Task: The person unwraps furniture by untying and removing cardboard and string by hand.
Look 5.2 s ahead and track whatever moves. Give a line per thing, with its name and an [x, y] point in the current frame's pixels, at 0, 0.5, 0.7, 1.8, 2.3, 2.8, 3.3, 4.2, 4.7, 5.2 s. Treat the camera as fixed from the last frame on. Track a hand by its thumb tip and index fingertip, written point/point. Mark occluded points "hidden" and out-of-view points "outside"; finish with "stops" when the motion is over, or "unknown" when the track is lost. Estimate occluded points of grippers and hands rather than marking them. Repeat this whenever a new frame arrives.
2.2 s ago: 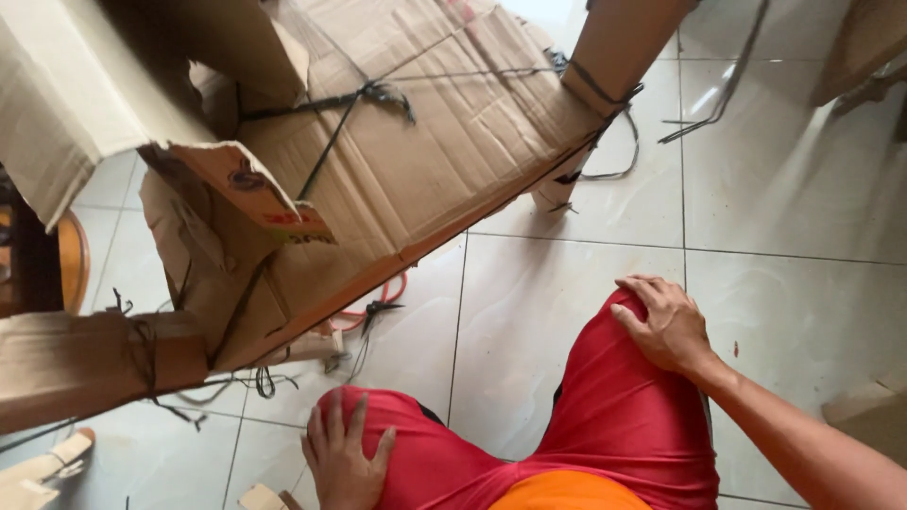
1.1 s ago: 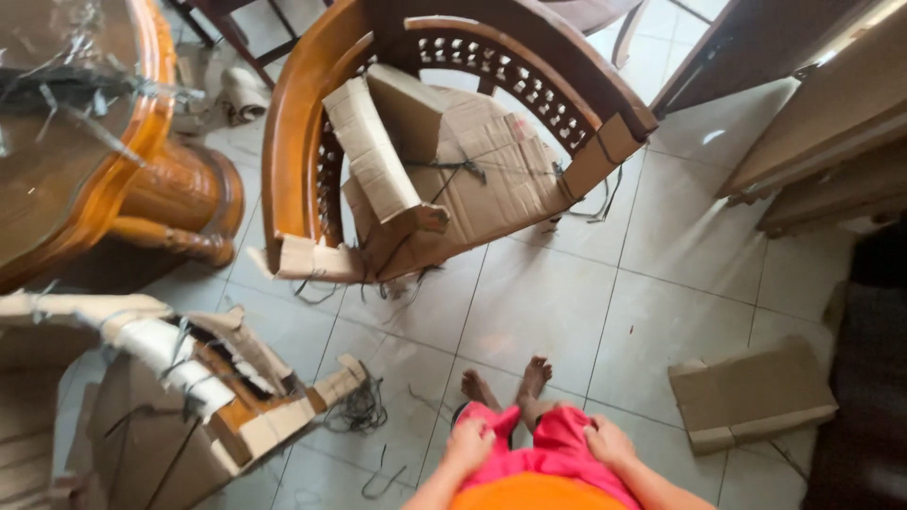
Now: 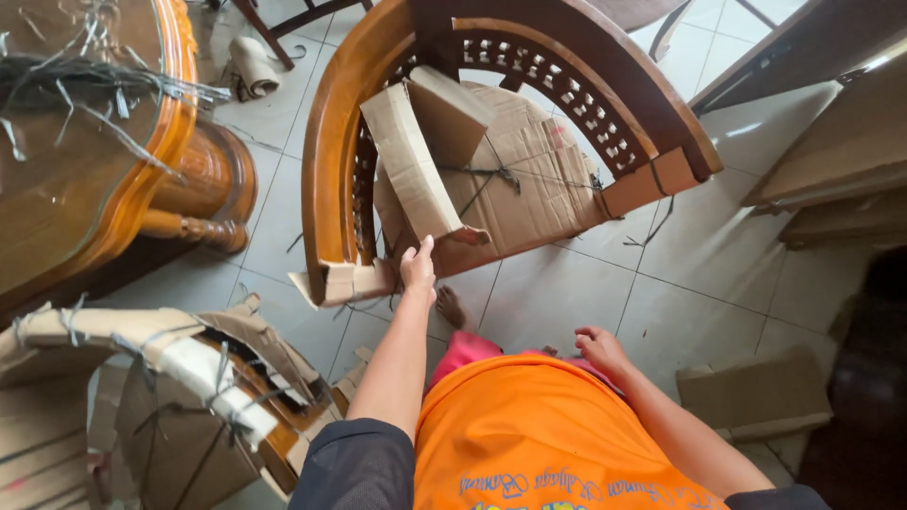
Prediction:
folded cardboard sheet: [422, 149] [417, 125] [391, 125] [338, 141] [338, 143] [328, 143] [325, 143] [342, 136] [349, 135] [346, 128]
left hand: [429, 237]/[413, 249] [413, 201]/[414, 202] [342, 175]/[350, 180] [257, 216]/[262, 220] [260, 219]/[269, 227] [245, 208]/[251, 222] [315, 254]/[270, 237] [312, 258]/[289, 241] stops
right hand: [577, 337]/[574, 331] [520, 267]/[518, 260] [496, 233]/[493, 227] [311, 273]/[292, 228] [330, 262]/[313, 244] [325, 277]/[322, 249] [327, 271]/[318, 244] [428, 54]/[449, 67] [436, 4]/[452, 5] outside/[418, 8]

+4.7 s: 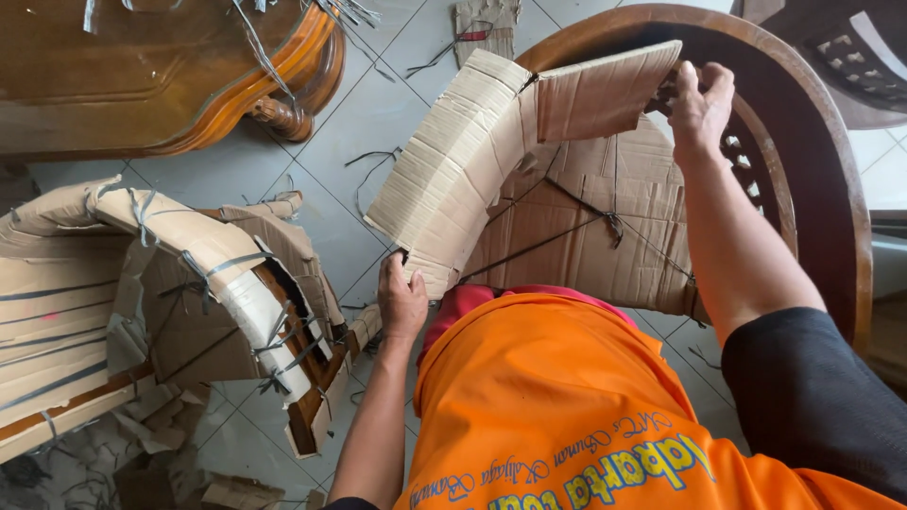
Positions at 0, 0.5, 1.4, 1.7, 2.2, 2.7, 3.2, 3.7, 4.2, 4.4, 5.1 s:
folded cardboard sheet: [499, 142] [504, 137] [498, 121] [495, 119] [479, 119] [463, 145] [467, 151] [461, 164] [454, 173] stops
left hand: [414, 274]/[403, 254] [413, 273]/[400, 253] [424, 260]/[409, 217] [428, 259]/[409, 214] [422, 286]/[396, 267] [421, 286]/[404, 268] [416, 287]/[402, 270] [427, 290]/[408, 271] [414, 292]/[416, 275] [423, 291]/[417, 275] [417, 296]/[406, 308]
right hand: [692, 65]/[704, 66] [667, 43]/[673, 66] [590, 58]/[630, 6] [461, 173]/[476, 114] [425, 228]/[444, 156] [406, 284]/[434, 214] [421, 297]/[430, 239] [444, 298]/[427, 246] [444, 296]/[426, 245] [448, 289]/[428, 245] [425, 297]/[423, 243]

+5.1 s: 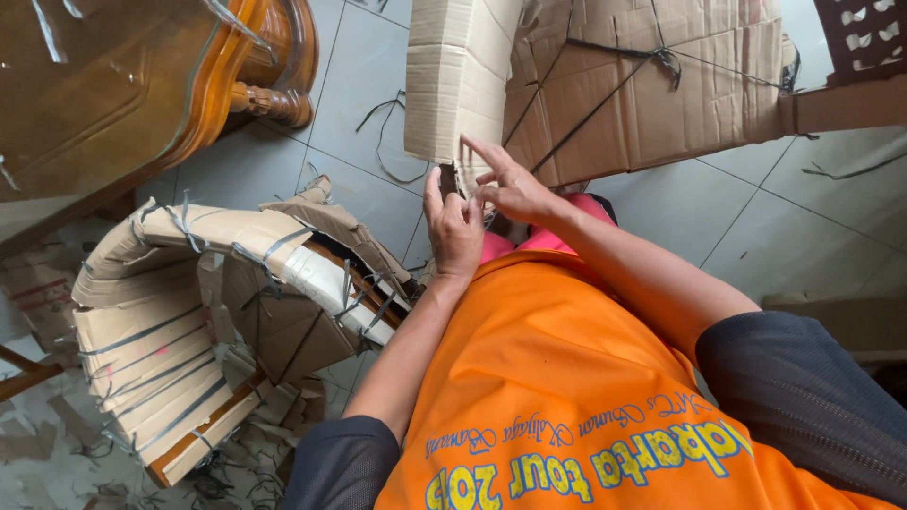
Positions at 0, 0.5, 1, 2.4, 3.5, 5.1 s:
folded cardboard sheet: [465, 42] [472, 32] [488, 20] [480, 18] outside outside
left hand: [472, 201]/[466, 217] [467, 206]/[455, 198] [470, 117]/[436, 99] [461, 106]/[434, 98] [465, 99]/[439, 97] [465, 107]/[439, 97]
right hand: [482, 197]/[458, 137] [477, 203]/[459, 144] [475, 200]/[467, 148] [505, 110]/[502, 122] [525, 14]/[514, 34] unknown

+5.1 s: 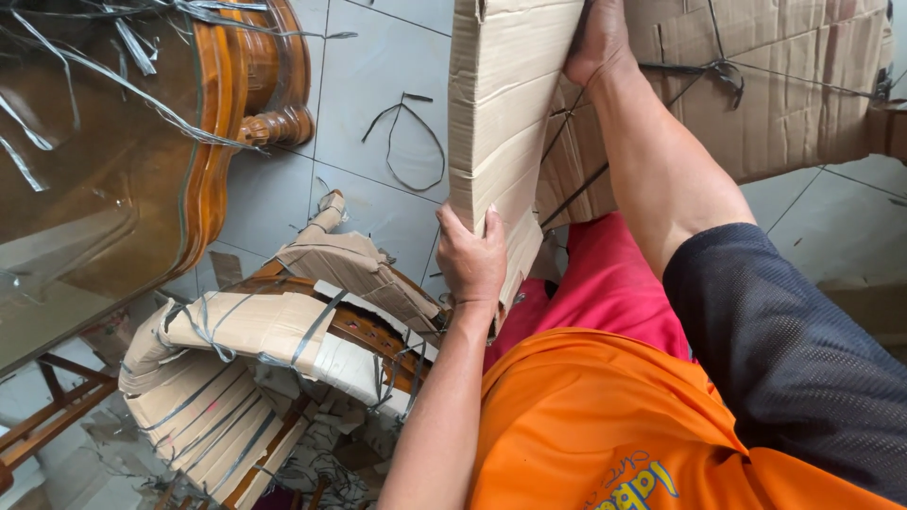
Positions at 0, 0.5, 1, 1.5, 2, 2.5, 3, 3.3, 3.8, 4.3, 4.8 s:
folded cardboard sheet: [507, 78] [505, 82] [497, 81] [494, 72] [502, 79] [510, 95] [508, 93] [513, 89] [504, 66] [510, 40] [515, 32]
left hand: [489, 213]/[458, 205] [491, 213]/[458, 203] [492, 213]/[458, 202] [490, 210]/[458, 203] [491, 207]/[463, 203] [497, 215]/[465, 213] [497, 224]/[469, 221] [497, 223]/[465, 220] [495, 192]/[475, 181] [492, 195]/[476, 192] [491, 195]/[482, 197]

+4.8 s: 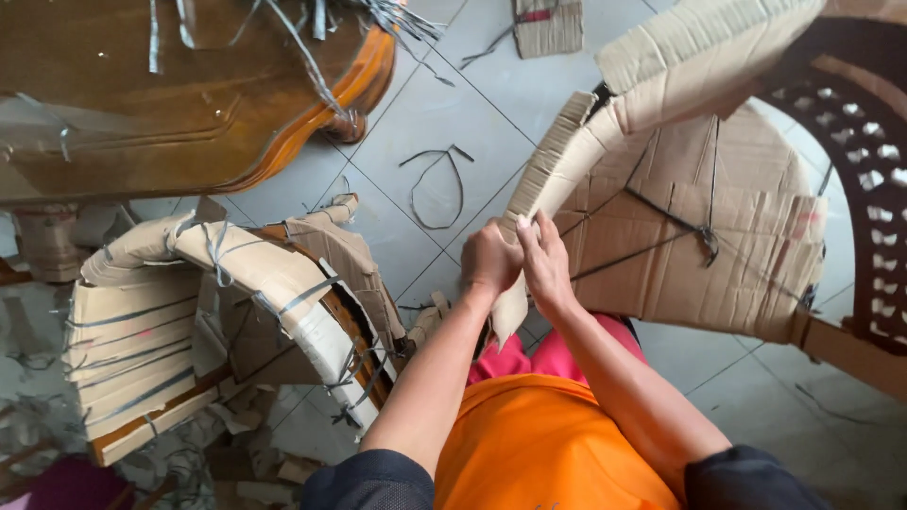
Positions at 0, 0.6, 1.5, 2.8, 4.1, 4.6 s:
folded cardboard sheet: [595, 135] [584, 128] [579, 171] [560, 194] [557, 189] [563, 199]
left hand: [526, 239]/[514, 240] [497, 228]/[507, 241] [528, 239]/[523, 243] [524, 233]/[501, 220] [522, 233]/[502, 220] [531, 239]/[508, 229]
right hand: [521, 213]/[540, 205] [490, 218]/[523, 219] [526, 228]/[554, 220] [717, 494]/[712, 482] [685, 470]/[681, 458] [677, 458]/[673, 447]

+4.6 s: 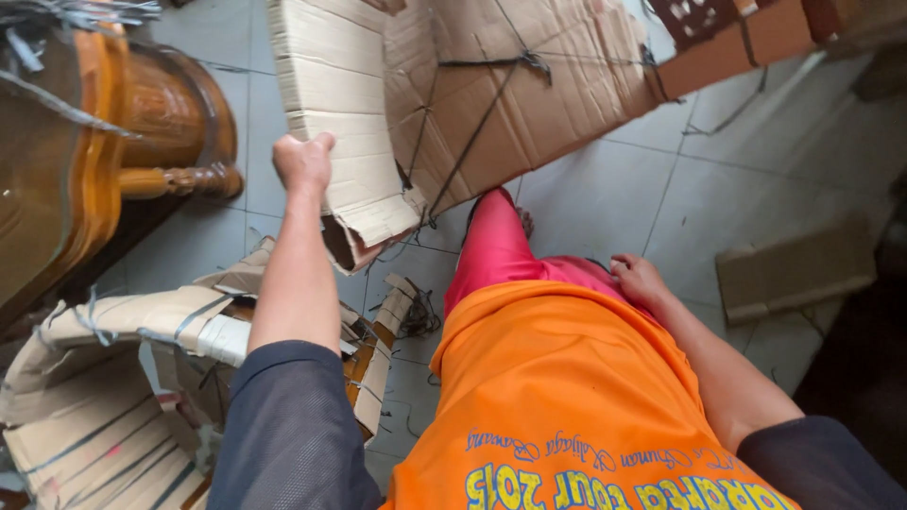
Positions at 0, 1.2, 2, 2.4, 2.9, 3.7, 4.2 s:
folded cardboard sheet: [337, 85] outside outside outside [329, 22] [340, 54] [348, 50]
gray plastic string: outside outside outside outside [306, 111] [307, 117] [315, 125]
left hand: [334, 136]/[318, 142] [308, 154]/[289, 146] [299, 135]/[289, 132] [292, 104]/[296, 123] [326, 136]/[273, 116] [332, 137]/[303, 112] [327, 137]/[298, 114]
right hand: [610, 262]/[610, 260] [147, 131]/[134, 126] outside [108, 135]/[98, 136] [425, 131]/[427, 135] [441, 110]/[457, 98] [372, 90]/[388, 122]

